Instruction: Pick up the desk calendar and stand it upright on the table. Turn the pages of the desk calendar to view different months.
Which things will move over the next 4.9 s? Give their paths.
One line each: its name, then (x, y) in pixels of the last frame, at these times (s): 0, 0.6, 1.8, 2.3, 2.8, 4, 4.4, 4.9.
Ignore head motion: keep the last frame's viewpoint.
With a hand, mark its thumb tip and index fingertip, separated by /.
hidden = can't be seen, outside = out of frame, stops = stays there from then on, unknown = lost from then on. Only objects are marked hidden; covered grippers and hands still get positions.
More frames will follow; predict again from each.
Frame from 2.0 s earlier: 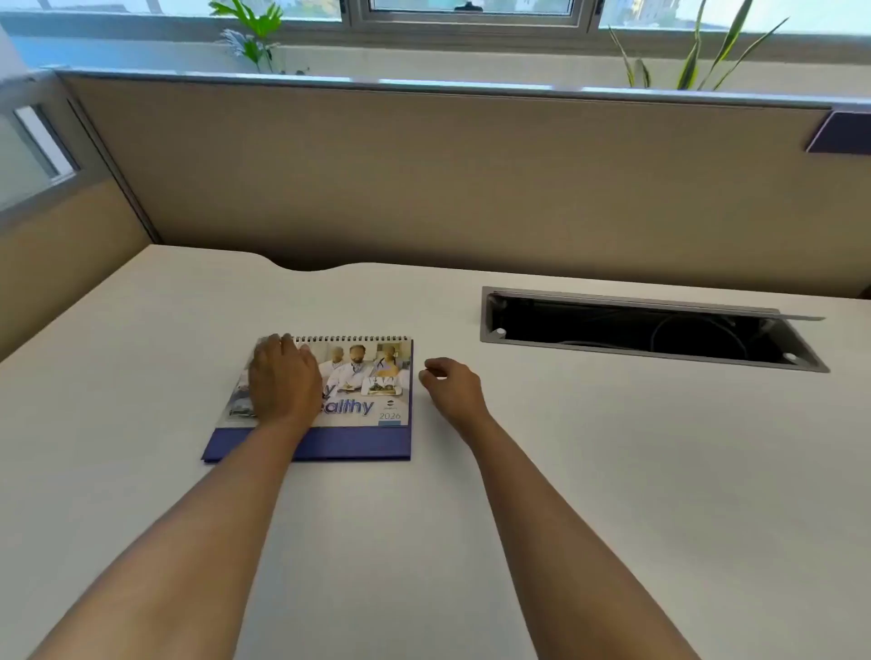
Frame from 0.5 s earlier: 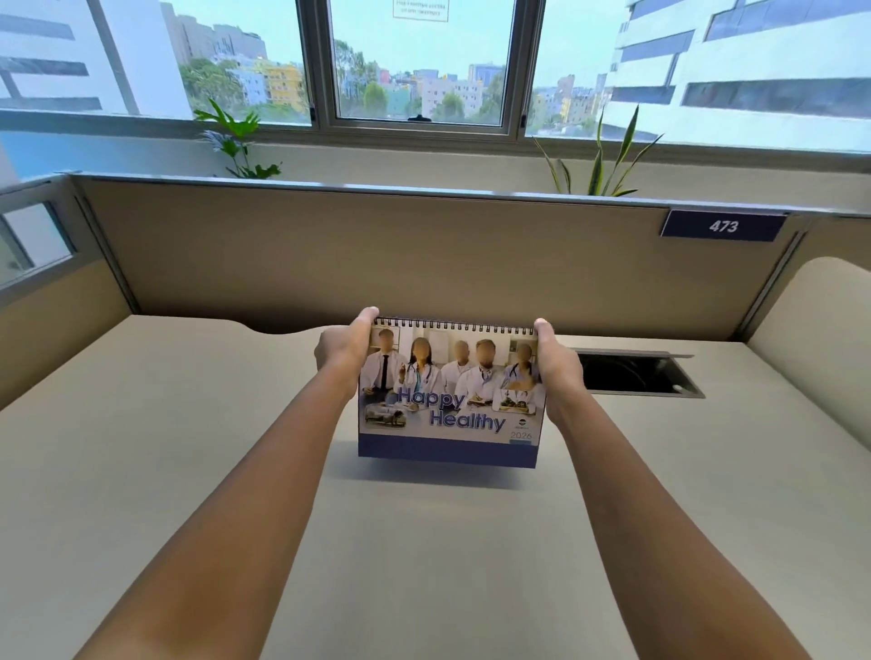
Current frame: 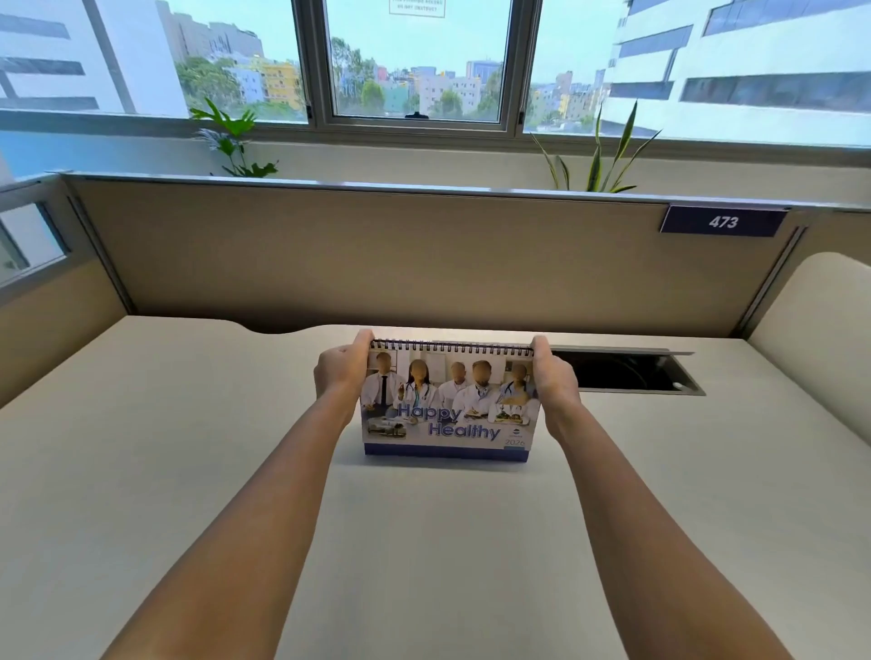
left hand: (363, 329)/(373, 359) (373, 328)/(364, 357) (373, 331)/(366, 335) (360, 330)/(369, 332) (356, 334)/(370, 335) (367, 330)/(366, 343) stops
right hand: (537, 340)/(516, 367) (536, 339)/(529, 369) (522, 434)/(529, 436) (574, 377)/(533, 379) (511, 345)/(510, 331) (533, 357)/(545, 346) (529, 416)/(538, 410) (536, 419)/(537, 412)

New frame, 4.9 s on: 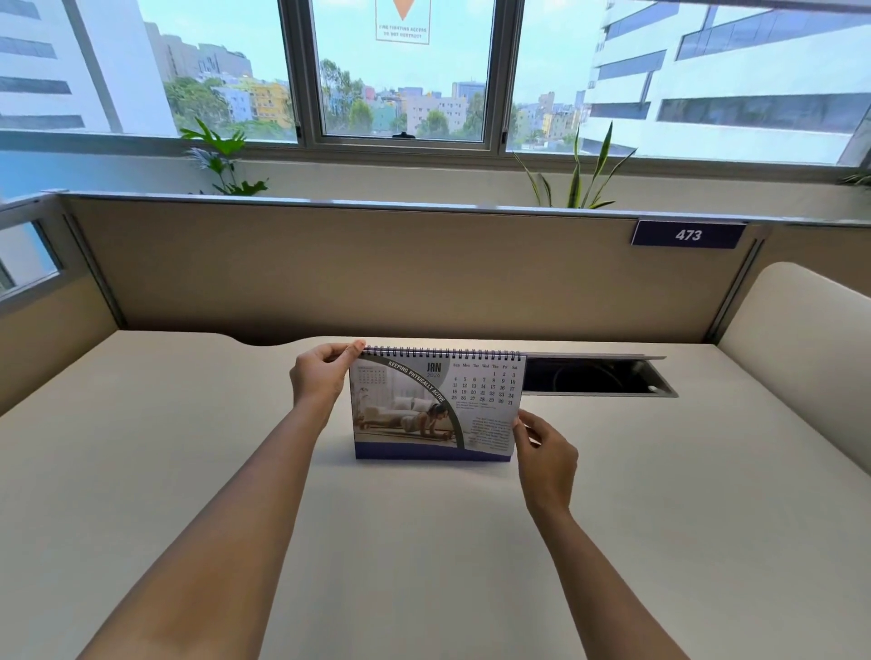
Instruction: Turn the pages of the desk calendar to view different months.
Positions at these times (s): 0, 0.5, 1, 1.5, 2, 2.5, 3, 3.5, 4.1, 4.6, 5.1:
left hand: (360, 339)/(356, 349) (333, 328)/(359, 346) (348, 339)/(350, 342) (351, 340)/(354, 347) (352, 338)/(351, 356) (352, 339)/(351, 356) (351, 339)/(351, 358) (352, 338)/(351, 359) (334, 334)/(348, 360) (341, 345)/(351, 356) (359, 347)/(355, 356)
right hand: (517, 419)/(518, 413) (554, 349)/(501, 368) (491, 360)/(486, 343) (494, 359)/(497, 352) (496, 360)/(504, 346) (508, 414)/(518, 402) (512, 411)/(522, 416) (514, 407)/(523, 414) (543, 352)/(506, 358) (496, 354)/(493, 341) (493, 356)/(498, 353)

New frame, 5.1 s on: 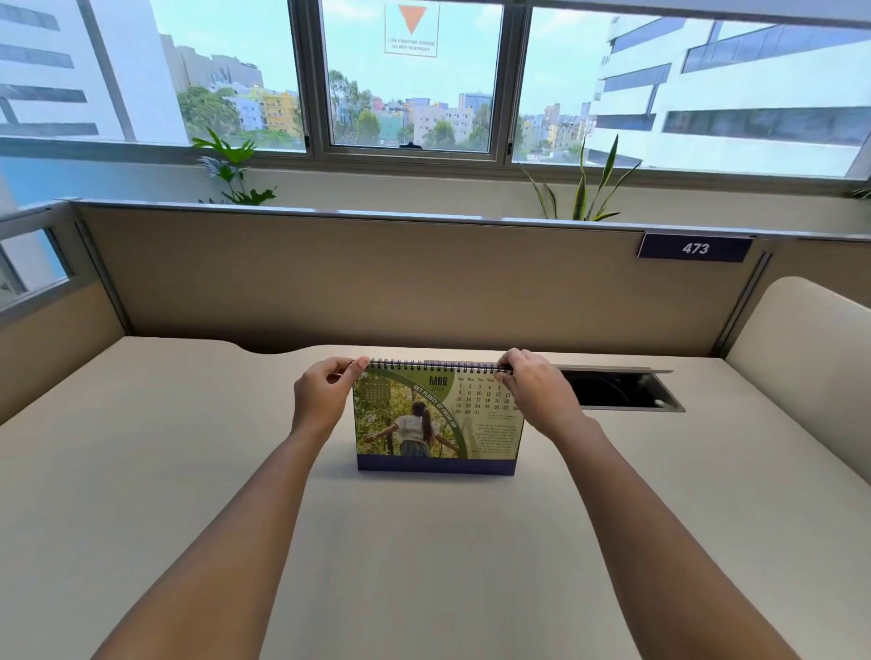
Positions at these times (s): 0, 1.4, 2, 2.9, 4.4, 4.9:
left hand: (363, 358)/(359, 367) (364, 355)/(359, 356) (340, 351)/(362, 357) (359, 354)/(355, 357) stops
right hand: (497, 369)/(502, 366) (510, 434)/(522, 430) (543, 364)/(491, 366) (484, 372)/(481, 360) (514, 425)/(527, 432) (519, 414)/(517, 416)

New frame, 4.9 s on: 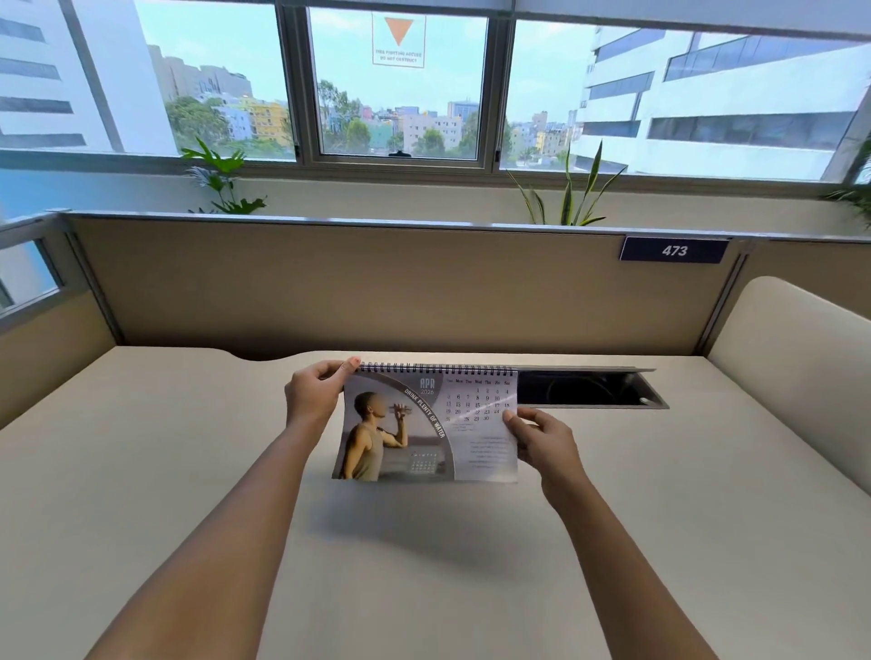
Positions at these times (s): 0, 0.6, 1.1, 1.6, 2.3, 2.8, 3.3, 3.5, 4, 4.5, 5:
left hand: (353, 356)/(351, 368) (336, 359)/(349, 366) (342, 360)/(348, 368) (343, 358)/(344, 372) (343, 357)/(342, 371) (342, 357)/(346, 367) (332, 357)/(352, 364) (339, 359)/(350, 367) stops
right hand: (507, 412)/(505, 414) (493, 360)/(491, 344) (491, 372)/(501, 372) (505, 391)/(520, 383) (508, 420)/(512, 412) (515, 390)/(499, 400) (478, 361)/(476, 347) (490, 378)/(484, 356) (495, 376)/(499, 363) (505, 364)/(506, 381) (513, 362)/(507, 379)

